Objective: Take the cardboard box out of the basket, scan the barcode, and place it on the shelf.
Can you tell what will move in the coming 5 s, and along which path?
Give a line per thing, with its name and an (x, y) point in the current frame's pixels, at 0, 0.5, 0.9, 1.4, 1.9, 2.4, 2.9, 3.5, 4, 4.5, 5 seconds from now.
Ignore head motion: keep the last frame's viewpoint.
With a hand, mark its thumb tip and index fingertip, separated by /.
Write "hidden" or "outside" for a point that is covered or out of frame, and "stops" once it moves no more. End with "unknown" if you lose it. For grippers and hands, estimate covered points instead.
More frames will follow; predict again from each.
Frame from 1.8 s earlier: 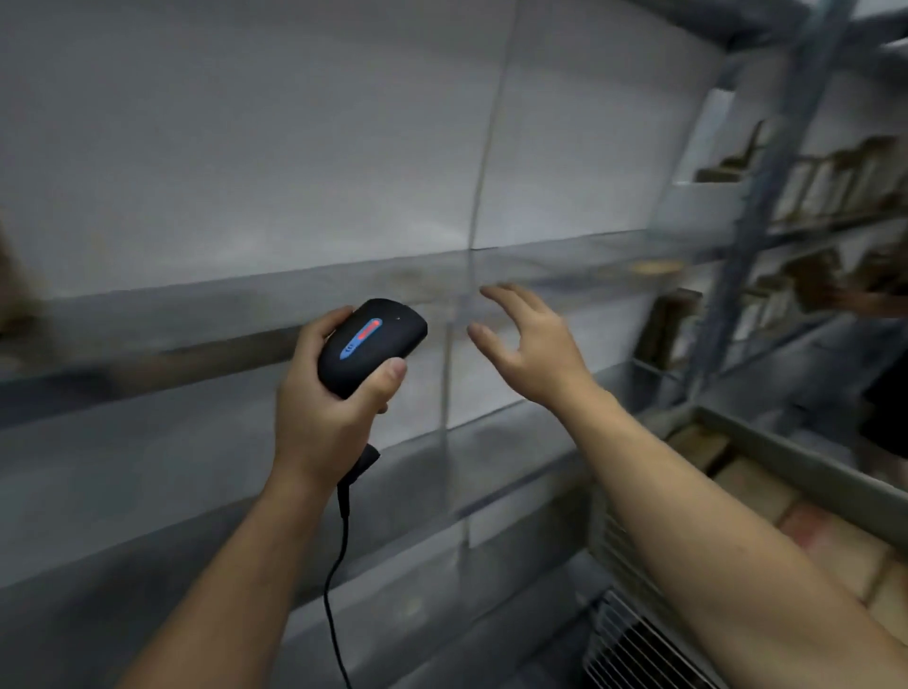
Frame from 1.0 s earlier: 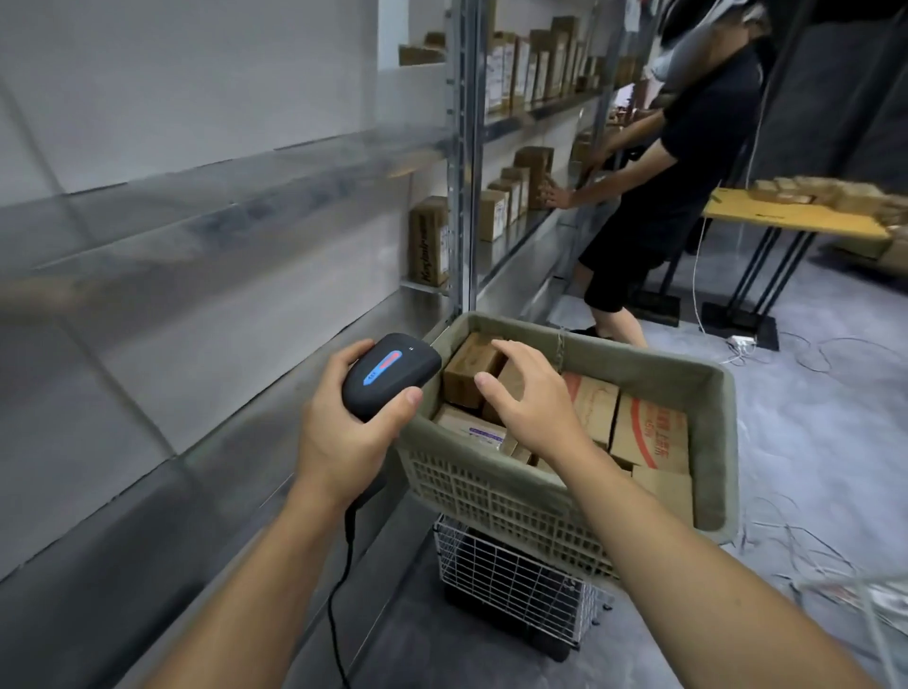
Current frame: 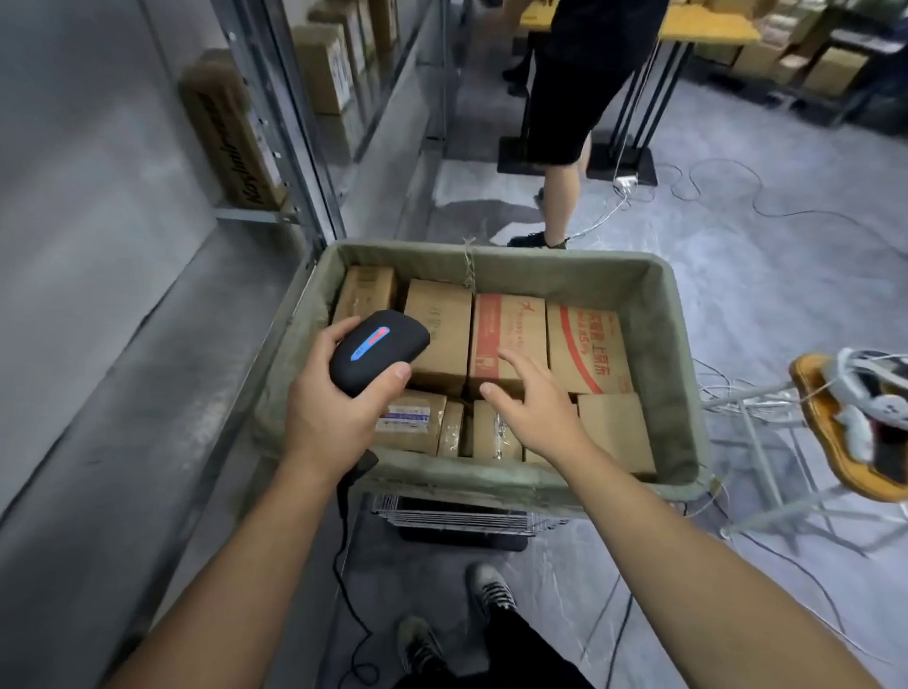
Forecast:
black barcode scanner: (377, 351) (340, 385) (312, 421) (323, 393) (383, 352) (383, 347) (356, 373) (172, 637) outside outside hidden
small cardboard box with white label: (409, 420) (409, 420) (383, 413) (397, 395) (464, 336) (477, 326) (457, 329) (332, 398) (215, 516) (234, 456) (89, 578)
left hand: (406, 367)/(368, 319) (370, 390)/(325, 363) (342, 418)/(289, 406) (352, 388)/(298, 377) (410, 352)/(362, 333) (412, 347)/(363, 328) (392, 374)/(328, 357) (248, 647)/(129, 582) outside outside unknown
right hand: (485, 382)/(497, 345) (414, 422)/(406, 385) (406, 452)/(378, 407) (422, 419)/(409, 372) (474, 348)/(477, 322) (474, 343)/(479, 308) (476, 346)/(472, 297) (379, 404)/(345, 328) (294, 456)/(194, 404) (299, 399)/(200, 346) (210, 479)/(81, 388)

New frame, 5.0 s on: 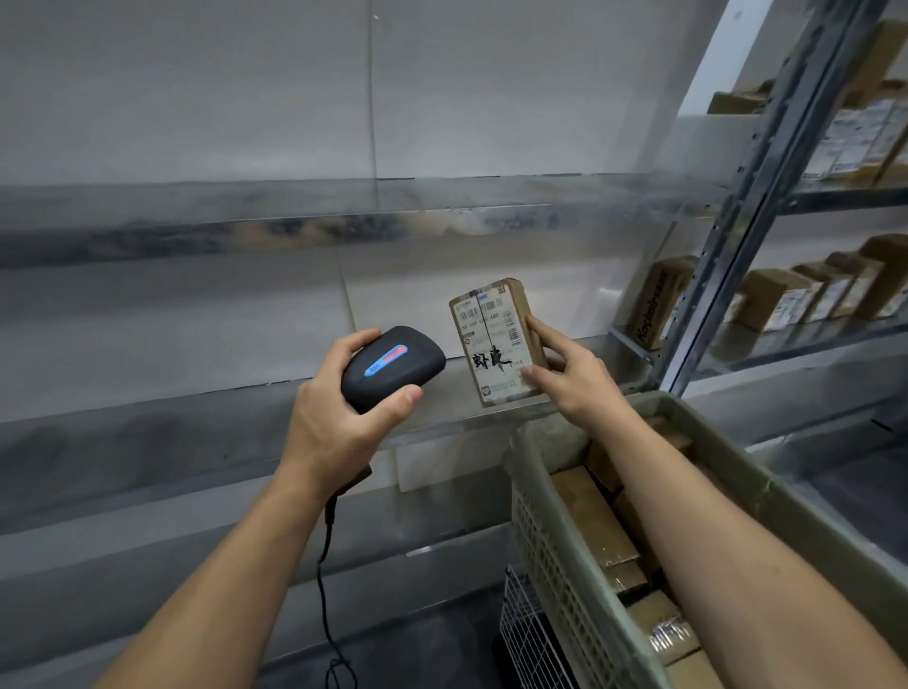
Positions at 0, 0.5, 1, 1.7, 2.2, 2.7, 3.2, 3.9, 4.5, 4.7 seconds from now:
black barcode scanner: (392, 367) (195, 356) outside outside outside outside outside outside (127, 227) (291, 265)
small cardboard box with white label: (498, 342) (350, 267) (97, 180) outside outside outside outside outside outside hidden
left hand: (414, 397)/(388, 337) (227, 373)/(179, 321) outside outside outside outside outside outside (135, 239)/(132, 200) (303, 279)/(295, 242)
right hand: (524, 370)/(529, 314) (376, 307)/(380, 246) (133, 229)/(128, 141) outside outside outside outside outside (270, 214)/(291, 187) (391, 269)/(412, 247)

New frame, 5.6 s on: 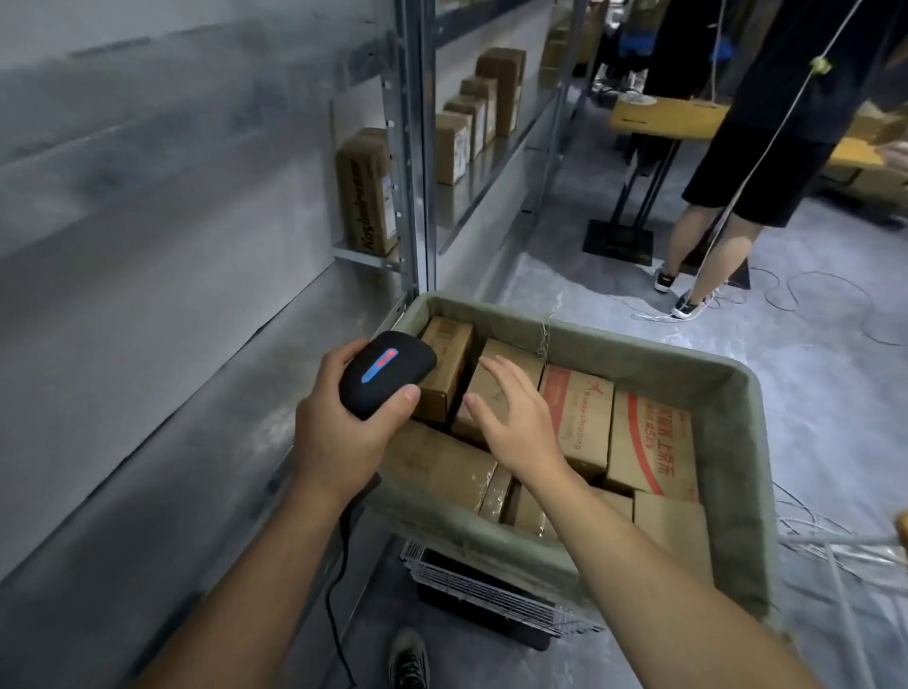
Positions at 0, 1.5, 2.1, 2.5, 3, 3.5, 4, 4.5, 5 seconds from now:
black barcode scanner: (386, 374) (372, 323) (453, 355) (448, 362) (453, 361) (472, 369) (484, 383) (459, 429) (399, 547)
tall narrow cardboard box marked 7786: (444, 365) (449, 343) (549, 387) (567, 387) (549, 402) (556, 404) (562, 383) (553, 294) (511, 325)
left hand: (411, 389)/(372, 340) (391, 326)/(363, 310) (476, 361)/(442, 337) (471, 370)/(437, 342) (473, 369)/(440, 341) (496, 380)/(465, 349) (513, 392)/(475, 363) (496, 448)/(450, 400) (440, 585)/(388, 495)
right hand: (467, 392)/(480, 357) (437, 360)/(456, 330) (554, 410)/(571, 364) (524, 406)/(570, 377) (546, 424)/(572, 385) (555, 419)/(574, 392) (562, 402)/(581, 368) (552, 330)/(588, 279) (514, 369)/(555, 301)

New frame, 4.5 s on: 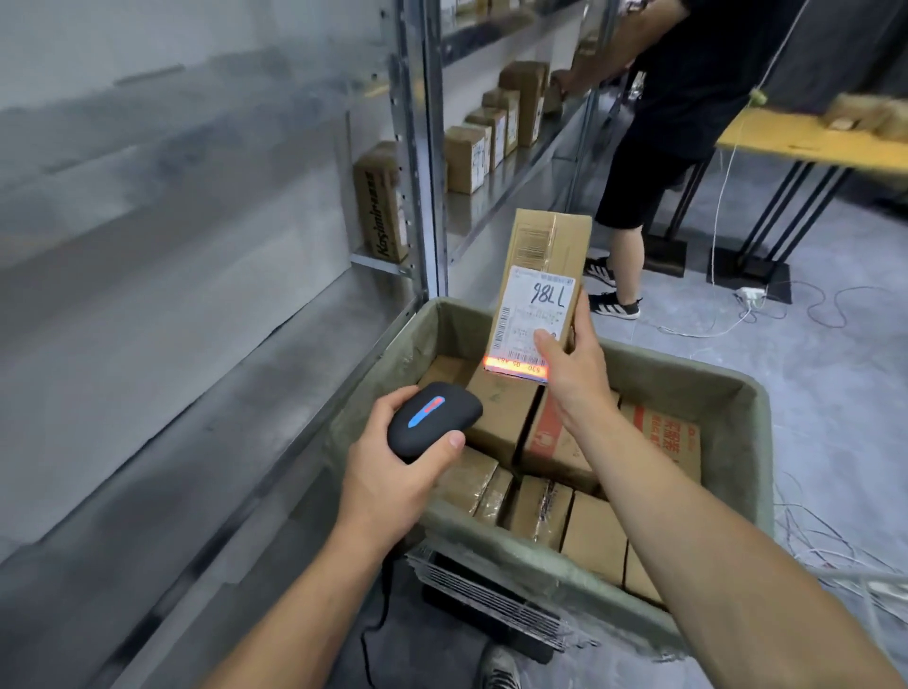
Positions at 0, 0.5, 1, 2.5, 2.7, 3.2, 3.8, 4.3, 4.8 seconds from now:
black barcode scanner: (431, 419) (355, 517) (303, 581) hidden hidden hidden hidden hidden hidden
tall narrow cardboard box marked 7786: (539, 298) (489, 322) (430, 327) hidden hidden hidden hidden hidden hidden
left hand: (462, 439)/(427, 393) (386, 552)/(350, 471) (352, 604)/(284, 527) unknown
right hand: (540, 334)/(577, 285) (493, 368)/(536, 304) (444, 375)/(477, 296) unknown

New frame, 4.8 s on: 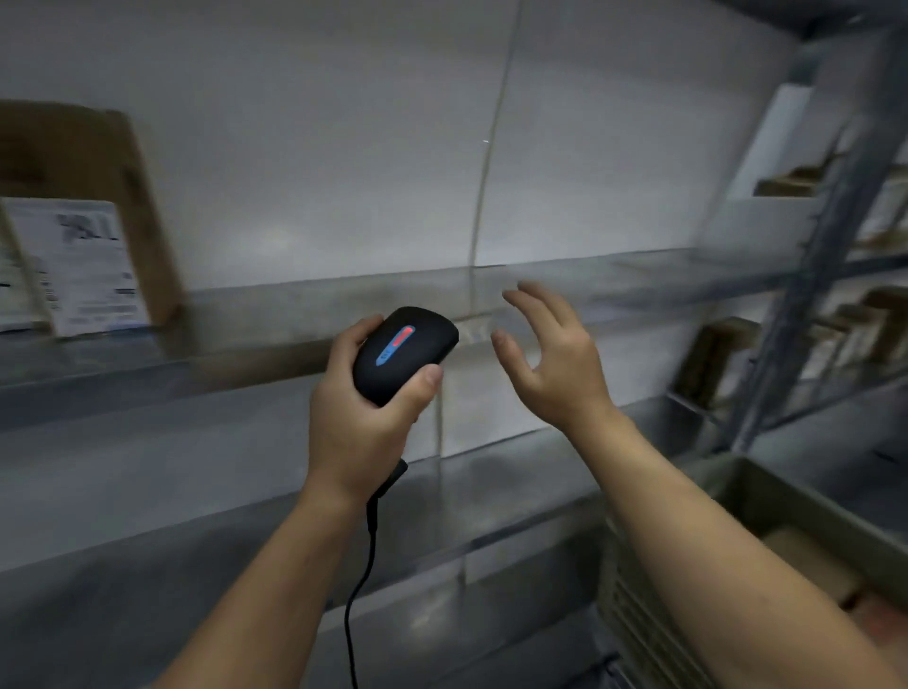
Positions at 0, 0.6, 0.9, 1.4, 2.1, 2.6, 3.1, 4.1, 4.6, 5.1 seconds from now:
black barcode scanner: (403, 354) (744, 465) (782, 497) (775, 475) (722, 458) (730, 459) (775, 479) (819, 496) (800, 487) (848, 498)
wide cardboard box with shipping label: (758, 578) (758, 578) (758, 578) (758, 578) (800, 583) (805, 584) (835, 579) outside (905, 623) outside
left hand: (437, 371)/(392, 320) (776, 492)/(737, 435) (816, 526)/(773, 470) (799, 497)/(777, 458) (737, 471)/(722, 449) (746, 471)/(731, 448) (799, 490)/(768, 468) (847, 512)/(812, 482) (822, 505)/(799, 472) (872, 515)/(847, 481)
right hand: (497, 330)/(505, 302) (817, 502)/(808, 471) (875, 560)/(874, 535) (833, 551)/(858, 542) (738, 537)/(787, 553) (755, 545)/(805, 551) (839, 561)/(888, 560) (881, 595)/outside (885, 586)/outside outside

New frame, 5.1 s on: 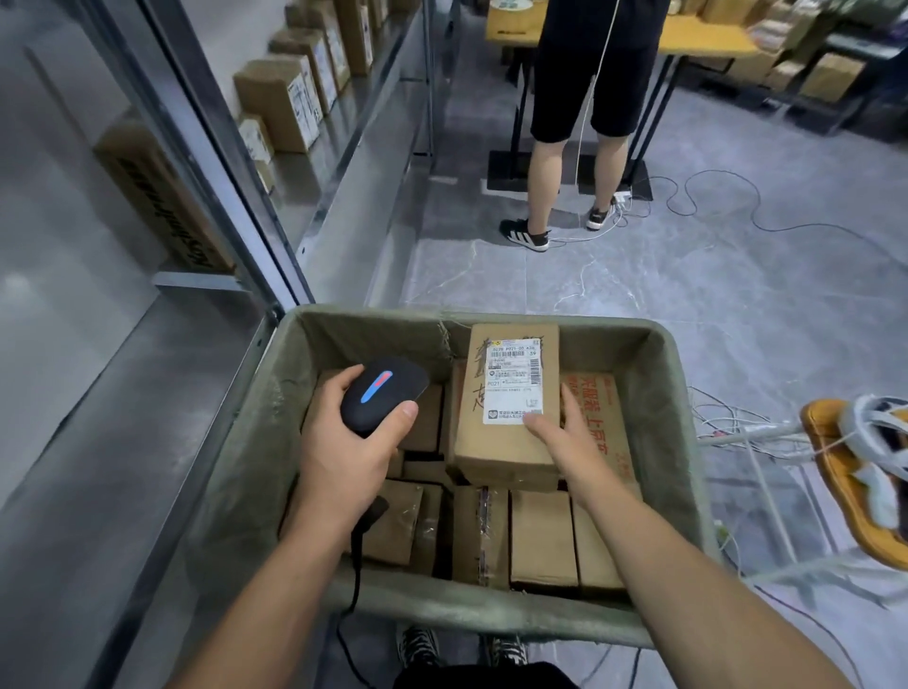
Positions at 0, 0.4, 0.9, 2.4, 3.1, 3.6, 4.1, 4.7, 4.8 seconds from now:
black barcode scanner: (383, 395) (395, 396) (391, 425) outside hidden hidden hidden hidden hidden
wide cardboard box with shipping label: (509, 402) (507, 403) (482, 399) (409, 435) hidden hidden hidden hidden hidden
left hand: (412, 404)/(373, 365) (424, 406)/(380, 365) (427, 433)/(374, 392) outside unknown
right hand: (522, 417)/(547, 380) (511, 424)/(534, 373) (506, 423)/(513, 346) (428, 482)/(470, 373) unknown

